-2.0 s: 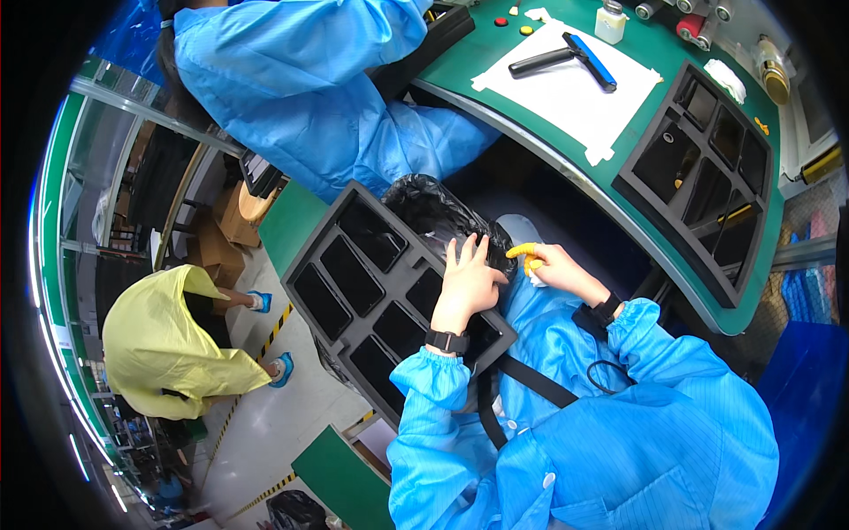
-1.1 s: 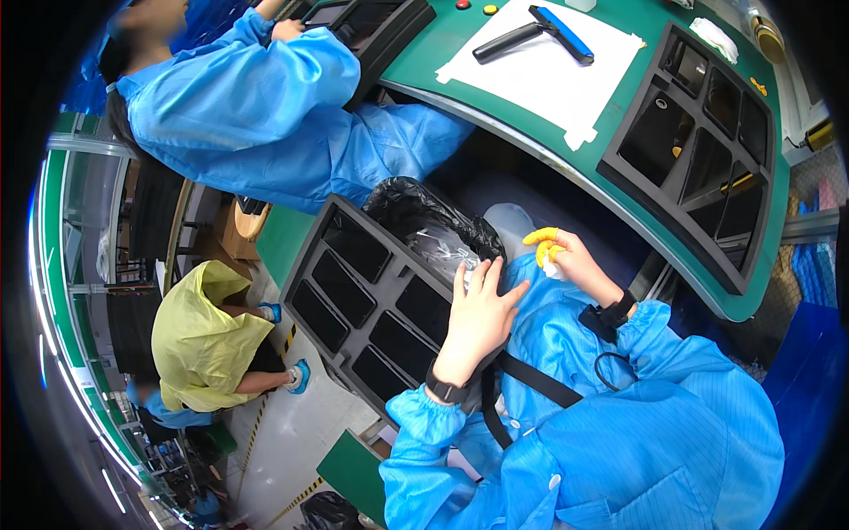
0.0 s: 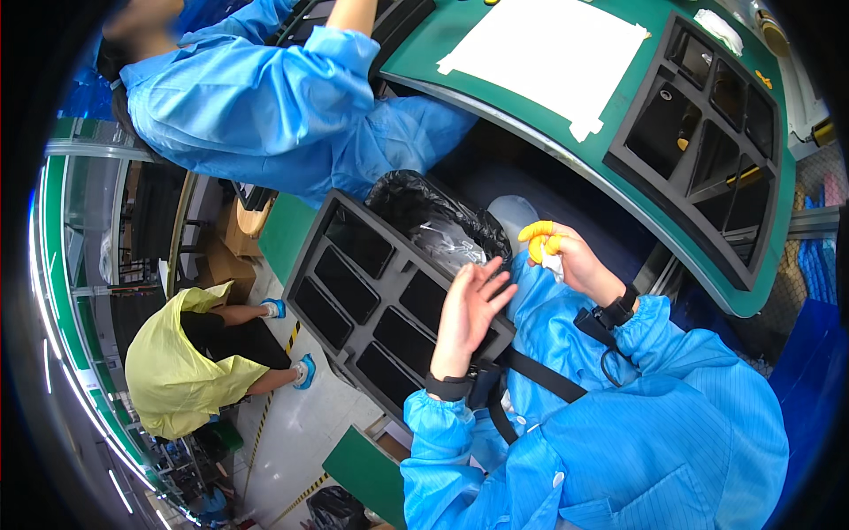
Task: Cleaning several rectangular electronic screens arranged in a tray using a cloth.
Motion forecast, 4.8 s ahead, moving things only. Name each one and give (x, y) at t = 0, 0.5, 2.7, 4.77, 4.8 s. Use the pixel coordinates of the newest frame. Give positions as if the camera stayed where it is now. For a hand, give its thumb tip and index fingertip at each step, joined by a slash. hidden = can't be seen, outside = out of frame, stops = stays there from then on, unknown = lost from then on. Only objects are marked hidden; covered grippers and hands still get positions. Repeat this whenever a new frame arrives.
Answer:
white cleaning cloth: (552, 262) (545, 254) (476, 333) outside outside
left hand: (469, 267)/(485, 277) (535, 280)/(529, 270) (486, 351)/(466, 331) (523, 314)/(521, 307) (525, 313)/(522, 307)
right hand: (546, 249)/(523, 237) (533, 241)/(507, 233) (500, 347)/(478, 307) outside outside

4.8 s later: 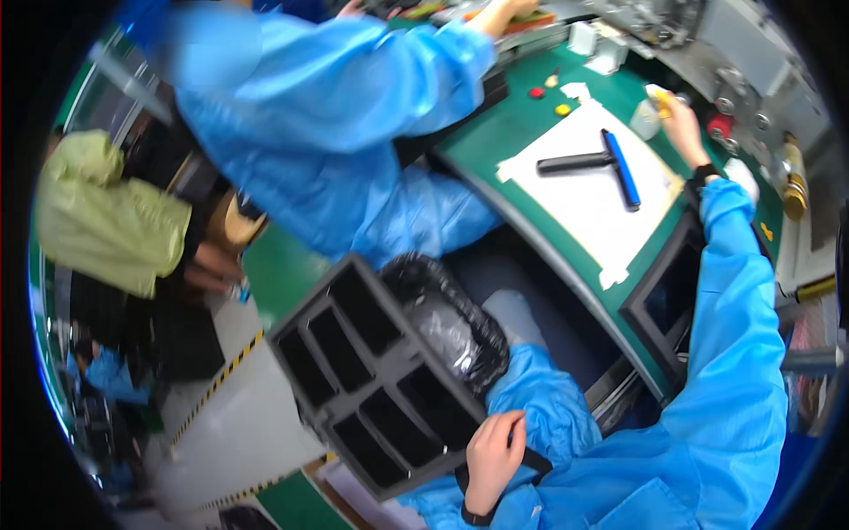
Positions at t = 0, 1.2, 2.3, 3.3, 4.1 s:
white cleaning cloth: (655, 94) (416, 384) hidden (420, 376) (455, 445)
left hand: (520, 422)/(519, 417) (363, 508)/(348, 506) (348, 443)/(340, 441) (336, 438)/(336, 435) unknown
right hand: (660, 112)/(654, 96) (432, 384)/(421, 377) (473, 422)/(467, 421) (432, 383)/(416, 375) (476, 438)/(468, 437)

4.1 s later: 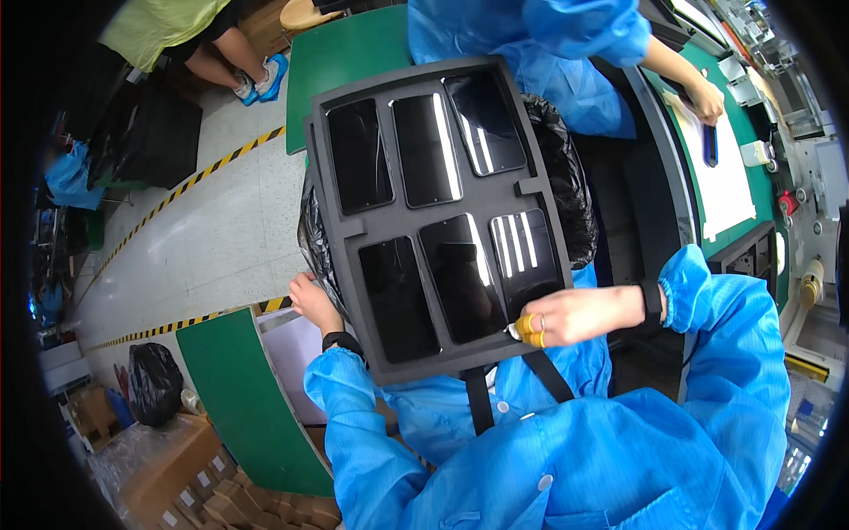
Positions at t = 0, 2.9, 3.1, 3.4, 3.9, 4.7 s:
white cleaning cloth: (513, 330) (450, 331) (429, 286) (414, 231) (442, 211) (463, 279)
right hand: (544, 327)/(535, 324) (477, 335)/(472, 329) (459, 305)/(453, 295) (436, 243)/(433, 232) (461, 228)/(455, 218) (494, 293)/(483, 287)

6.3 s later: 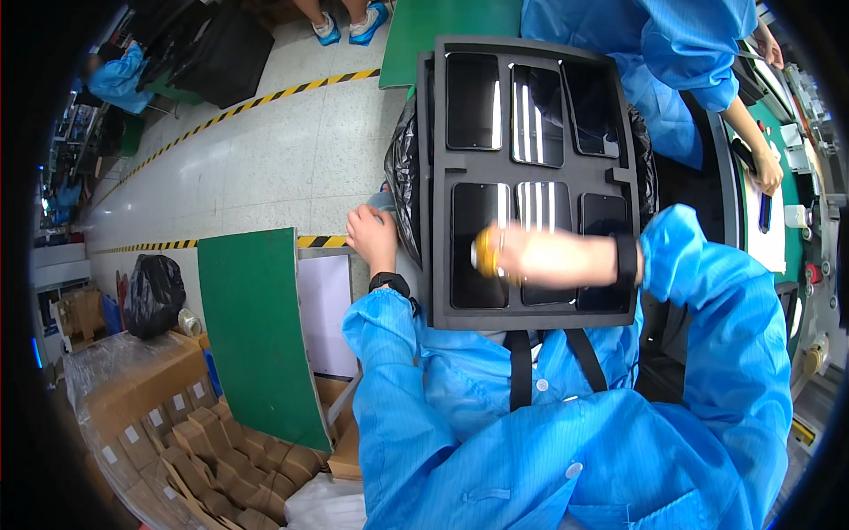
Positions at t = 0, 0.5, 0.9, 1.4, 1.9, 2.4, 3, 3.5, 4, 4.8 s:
white cleaning cloth: (476, 254) (483, 240) (456, 223) (453, 285) (453, 273) (459, 235) (495, 309) (478, 250) (463, 228) (503, 188)
right hand: (499, 275)/(497, 264) (515, 265)/(499, 255) (469, 243)/(461, 230) (484, 295)/(472, 288) (481, 285)/(474, 281) (489, 245)/(476, 240) (521, 315)/(508, 308) (500, 251)/(480, 243) (489, 242)/(477, 235) (510, 184)/(499, 174)

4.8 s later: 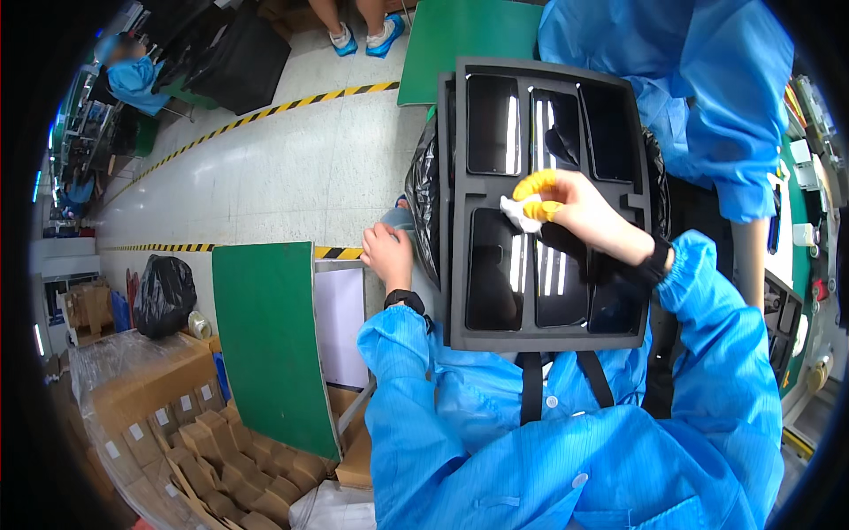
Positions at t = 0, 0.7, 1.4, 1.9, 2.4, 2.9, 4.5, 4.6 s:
white cleaning cloth: (520, 213) (505, 284) (515, 292) (506, 273) (491, 243) (501, 242) (477, 140) (477, 162)
left hand: (397, 231)/(389, 232) (496, 296)/(476, 272) (505, 298)/(496, 273) (495, 276)/(480, 269) (487, 252)/(462, 235) (498, 261)/(486, 242) (388, 232)/(372, 236) (390, 230)/(374, 234)
right hand: (527, 210)/(516, 199) (525, 282)/(502, 251) (513, 284)/(509, 268) (519, 266)/(503, 240) (514, 248)/(504, 219) (521, 247)/(508, 219) (495, 148)/(489, 138) (496, 172)/(487, 161)

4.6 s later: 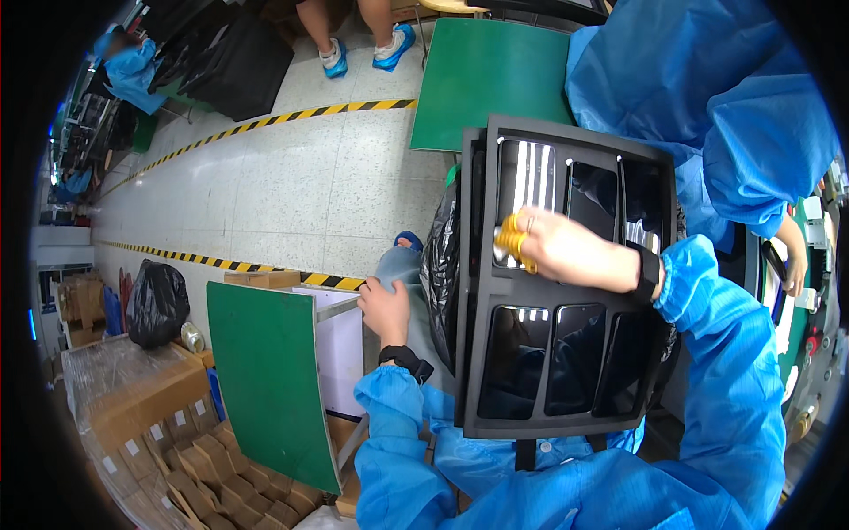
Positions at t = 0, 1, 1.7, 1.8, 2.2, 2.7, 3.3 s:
white cleaning cloth: (500, 244) (534, 183) (507, 163) (500, 220) (510, 143) (544, 142) (511, 144)
right hand: (521, 258)/(511, 244) (552, 198)/(541, 187) (524, 178)/(511, 166) (522, 226)/(516, 222) (524, 163)/(512, 148) (558, 162)/(551, 151) (528, 159)/(517, 147)

